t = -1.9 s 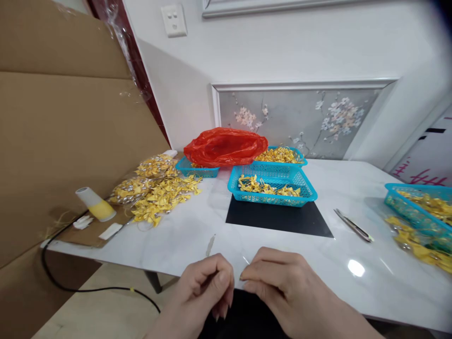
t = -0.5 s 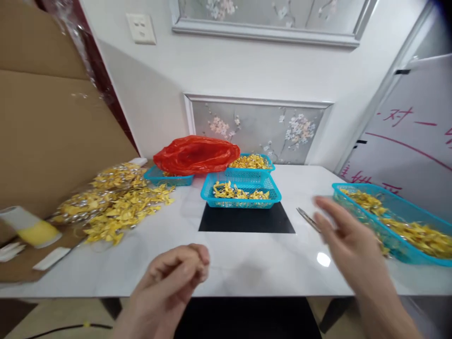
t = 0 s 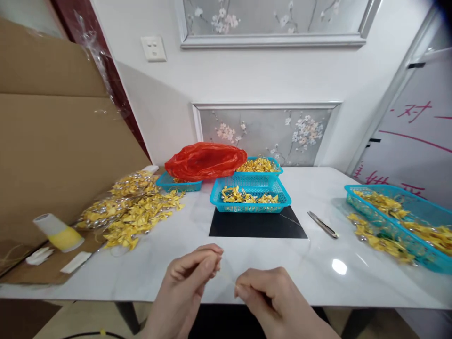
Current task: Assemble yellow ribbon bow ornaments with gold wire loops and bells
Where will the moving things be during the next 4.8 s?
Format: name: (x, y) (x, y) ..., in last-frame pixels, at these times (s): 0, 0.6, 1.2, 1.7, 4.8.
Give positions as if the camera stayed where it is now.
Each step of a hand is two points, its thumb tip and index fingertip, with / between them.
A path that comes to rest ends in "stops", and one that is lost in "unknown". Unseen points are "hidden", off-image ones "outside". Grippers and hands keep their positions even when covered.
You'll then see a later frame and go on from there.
thin thread with needle: (227, 281) (239, 277) (231, 273) (230, 271) (284, 220)
left hand: (217, 259)/(217, 263) (243, 287)/(244, 313) (231, 274)/(221, 290) (222, 269)/(202, 281) unknown
right hand: (240, 282)/(249, 310) (248, 261)/(262, 284) (239, 269)/(249, 291) (241, 275)/(261, 292) (246, 184)/(246, 184)

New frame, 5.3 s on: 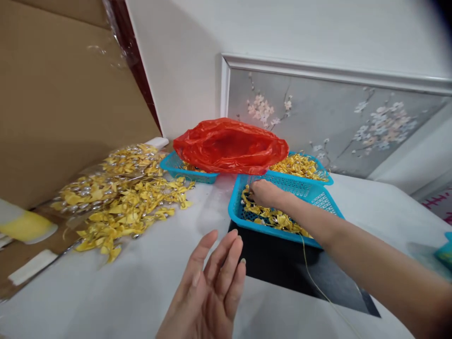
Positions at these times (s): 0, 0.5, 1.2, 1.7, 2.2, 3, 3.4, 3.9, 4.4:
thin thread with needle: (307, 266) (311, 270) hidden outside outside outside outside outside outside
yellow bow ornament with bell and gold loop: hidden (283, 193) outside outside outside outside outside outside outside
right hand: (248, 198)/(248, 192) (281, 190)/(296, 206) unknown

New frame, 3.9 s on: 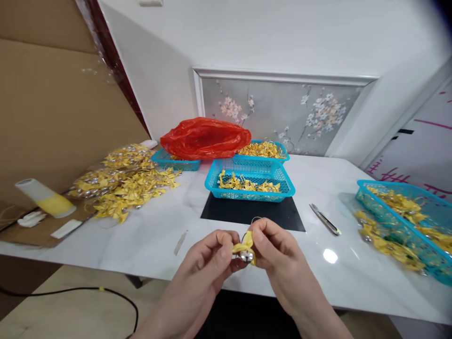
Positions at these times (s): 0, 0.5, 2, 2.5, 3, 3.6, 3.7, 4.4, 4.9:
thin thread with needle: (256, 218) (259, 218) hidden (299, 234) (312, 227) (308, 206) (307, 202) (311, 209) (310, 222)
yellow bow ornament with bell and gold loop: (244, 250) (236, 253) (372, 219) (352, 213) stops
yellow bow ornament with bell and gold loop: hidden hidden hidden hidden (236, 157) (281, 214) (282, 215) (283, 237) (285, 255)
left hand: (231, 238)/(234, 261) (238, 231)/(233, 251) (267, 227)/(254, 214) (231, 156)/(230, 152) (240, 158)/(237, 155) (290, 198)/(298, 203) (287, 192)/(294, 196) (283, 201)/(287, 204) (311, 236)/(302, 233)
right hand: (255, 227)/(254, 246) (242, 237)/(244, 254) (377, 211)/(382, 209) (308, 244)/(296, 225) (316, 244)/(302, 232) (303, 208)/(294, 217) (306, 211)/(300, 222) (314, 220)/(307, 232) (317, 235)/(306, 229)

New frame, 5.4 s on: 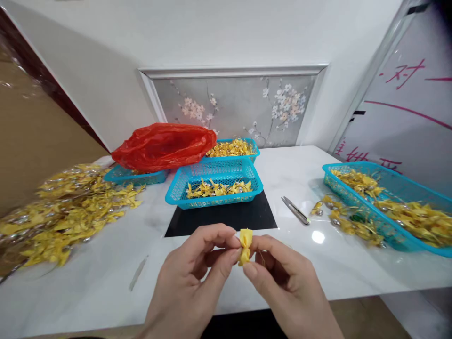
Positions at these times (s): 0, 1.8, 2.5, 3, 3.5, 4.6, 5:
thin thread with needle: (261, 256) hidden (243, 237) (247, 268) (225, 247) hidden hidden
yellow bow ornament with bell and gold loop: (245, 247) (318, 205) (318, 205) (318, 205) hidden hidden hidden
yellow bow ornament with bell and gold loop: hidden (202, 178) (238, 203) (247, 243) (204, 289) (196, 283) (198, 280)
left hand: (238, 249)/(238, 243) (205, 175)/(206, 170) (234, 194)/(234, 205) (220, 236)/(230, 231) (200, 266)/(199, 284) (186, 278)/(191, 278) (188, 286)/(196, 283)
right hand: (245, 262)/(239, 261) (321, 214)/(318, 201) (249, 207)/(228, 227) (245, 239)/(236, 248) (215, 255)/(209, 257) (217, 288)/(205, 299) (209, 288)/(200, 298)

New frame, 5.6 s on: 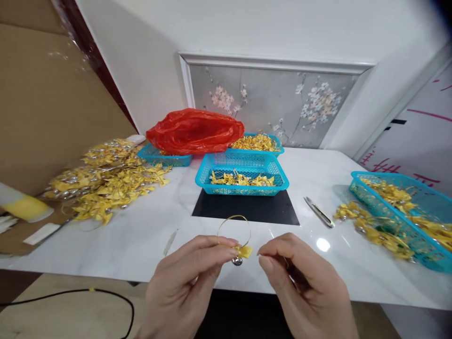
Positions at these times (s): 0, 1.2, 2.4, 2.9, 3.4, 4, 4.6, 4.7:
yellow bow ornament with bell and gold loop: (240, 251) (240, 257) (242, 263) (240, 260) (220, 247) (208, 239) (227, 246) (232, 250)
left hand: (219, 255)/(241, 258) (226, 254)/(239, 254) (249, 267)/(246, 247) (236, 252)/(237, 242) (219, 248)/(219, 231) (196, 254)/(214, 226) (222, 248)/(214, 230) (229, 251)/(217, 235)
right hand: (265, 256)/(258, 267) (276, 257)/(257, 250) (256, 254)/(257, 278) (272, 252)/(252, 249) (257, 252)/(243, 254) (253, 250)/(238, 262) (274, 250)/(244, 267) (271, 248)/(246, 260)

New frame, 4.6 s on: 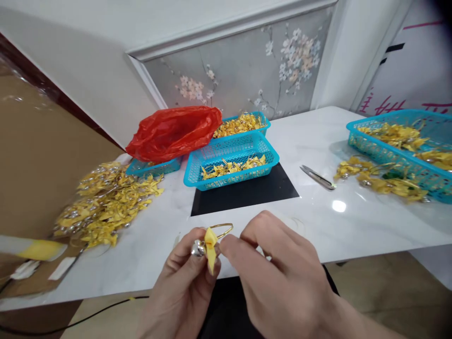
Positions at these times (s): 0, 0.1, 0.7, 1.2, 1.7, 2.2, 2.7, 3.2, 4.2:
yellow bow ornament with bell and gold loop: (208, 248) (212, 251) (225, 256) (230, 249) (229, 247) (233, 247) (231, 248) (232, 250) (230, 264)
left hand: (212, 247)/(198, 233) (214, 250)/(200, 237) (220, 259)/(216, 247) (223, 256)/(224, 253) (228, 256)/(225, 245) (231, 254)/(233, 255) (228, 256)/(229, 257) (227, 263)/(229, 269) (211, 253)/(225, 248)
right hand: (243, 244)/(224, 265) (245, 241)/(225, 258) (238, 247)/(228, 263) (228, 255)/(223, 266) (239, 254)/(226, 260) (245, 255)/(237, 265) (248, 256)/(231, 272) (248, 254)/(236, 264) (258, 251)/(237, 269)

